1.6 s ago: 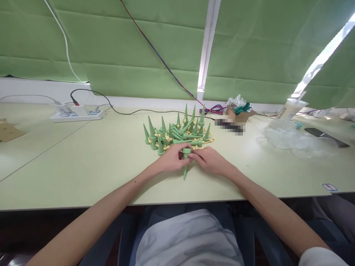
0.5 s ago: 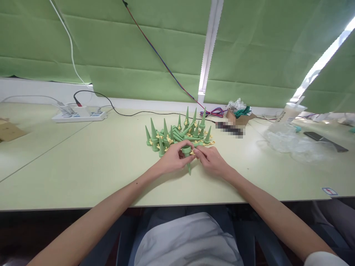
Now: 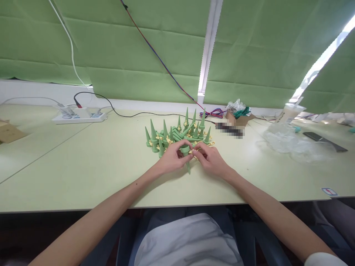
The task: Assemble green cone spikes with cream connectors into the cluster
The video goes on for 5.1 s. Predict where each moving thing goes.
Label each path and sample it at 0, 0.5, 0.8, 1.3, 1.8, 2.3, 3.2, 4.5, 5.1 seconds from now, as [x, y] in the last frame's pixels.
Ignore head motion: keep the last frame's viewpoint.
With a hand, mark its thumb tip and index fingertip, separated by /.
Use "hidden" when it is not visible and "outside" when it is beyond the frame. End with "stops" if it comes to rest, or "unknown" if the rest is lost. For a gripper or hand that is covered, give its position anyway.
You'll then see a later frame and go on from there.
green cone spike: [186, 157] [188, 157] [187, 156] [188, 158] [187, 159] [189, 157] [188, 156] [190, 153] [183, 150]
left hand: [196, 155]/[192, 152] [196, 156]/[193, 153] [198, 155]/[192, 150] [196, 157]/[194, 152] [198, 158]/[194, 152] [196, 156]/[195, 150] [196, 157]/[195, 151] [193, 157]/[200, 151] [189, 149]/[188, 147]
right hand: [194, 151]/[195, 155] [195, 150]/[200, 158] [194, 151]/[194, 153] [195, 151]/[201, 159] [193, 153]/[197, 160] [195, 151]/[199, 158] [195, 150]/[201, 159] [197, 143]/[206, 159] [198, 148]/[198, 152]

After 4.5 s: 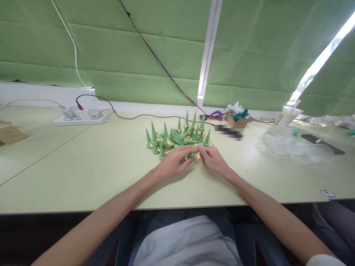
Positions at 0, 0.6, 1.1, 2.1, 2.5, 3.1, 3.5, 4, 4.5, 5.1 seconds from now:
green cone spike: [190, 155] [183, 152] [185, 153] [184, 151] [184, 151] [184, 151] [184, 152] stops
left hand: [193, 159]/[200, 152] [189, 151]/[188, 149] [188, 157]/[186, 157] [188, 154]/[186, 153] [188, 154]/[187, 152] [190, 153]/[188, 151] [192, 154]/[189, 154] [191, 153]/[189, 157] stops
right hand: [197, 145]/[206, 161] [198, 150]/[198, 154] [196, 155]/[195, 156] [196, 158]/[196, 160] [196, 156]/[196, 159] [197, 152]/[196, 154] [195, 152]/[194, 153] [196, 155]/[192, 153] [194, 155]/[192, 155] [193, 152]/[193, 159]

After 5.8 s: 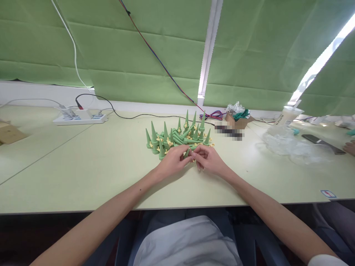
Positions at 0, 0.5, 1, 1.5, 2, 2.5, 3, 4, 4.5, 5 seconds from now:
right hand: [191, 154]/[195, 158] [191, 153]/[197, 158] [193, 151]/[197, 156] [192, 156]/[195, 161] [192, 156]/[194, 160] [196, 149]/[194, 153] [197, 148]/[196, 155] [197, 150]/[194, 153] stops

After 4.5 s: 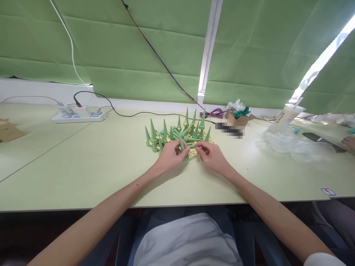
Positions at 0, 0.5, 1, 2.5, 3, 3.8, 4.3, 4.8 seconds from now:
right hand: [197, 148]/[195, 151] [196, 149]/[193, 153] [196, 149]/[193, 154] [195, 153]/[192, 158] [194, 156]/[191, 161] [195, 151]/[194, 157] stops

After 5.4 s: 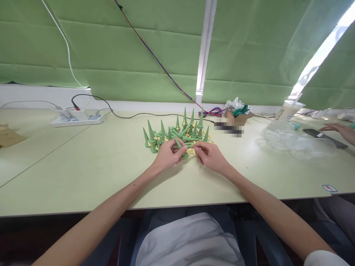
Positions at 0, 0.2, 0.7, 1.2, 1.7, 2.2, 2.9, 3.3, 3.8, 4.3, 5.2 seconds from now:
small cream connector: [192, 148] [192, 148] [193, 147] [189, 150] [191, 151] [195, 144] [199, 140] [200, 141] [200, 139] [215, 129] [215, 131]
left hand: [190, 147]/[184, 150] [189, 146]/[184, 149] [189, 147]/[183, 148] [190, 148]/[184, 149] [191, 151]/[185, 151] [185, 148]/[182, 150] [184, 148]/[183, 135] [189, 157]/[192, 159] [190, 165]/[192, 168] [190, 166]/[192, 169] [191, 166]/[191, 171]
right hand: [194, 148]/[193, 154] [195, 148]/[193, 153] [195, 146]/[193, 150] [192, 152]/[191, 155] [193, 152]/[192, 159] [196, 144]/[195, 151] [202, 141]/[198, 142] [206, 143]/[200, 145] [202, 144]/[197, 140] [215, 134]/[212, 126] [215, 135]/[212, 127]

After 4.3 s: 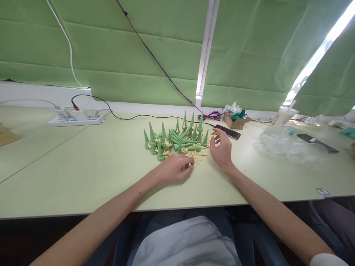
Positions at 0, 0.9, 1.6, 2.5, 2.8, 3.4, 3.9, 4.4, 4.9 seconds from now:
green cone spike: [164, 132] [164, 132] [164, 132] [164, 132] [164, 132] [164, 133] [164, 128] [177, 98] [188, 156]
left hand: [190, 168]/[191, 171] [190, 168]/[190, 173] [192, 168]/[188, 174] [144, 124]/[143, 126] [158, 124]/[156, 126] [164, 128]/[163, 129] [165, 116]/[162, 118] [170, 84]/[168, 87] [188, 151]/[189, 150]
right hand: [214, 137]/[212, 129] [214, 138]/[212, 130] [202, 147]/[195, 143] [196, 146]/[189, 142] stops

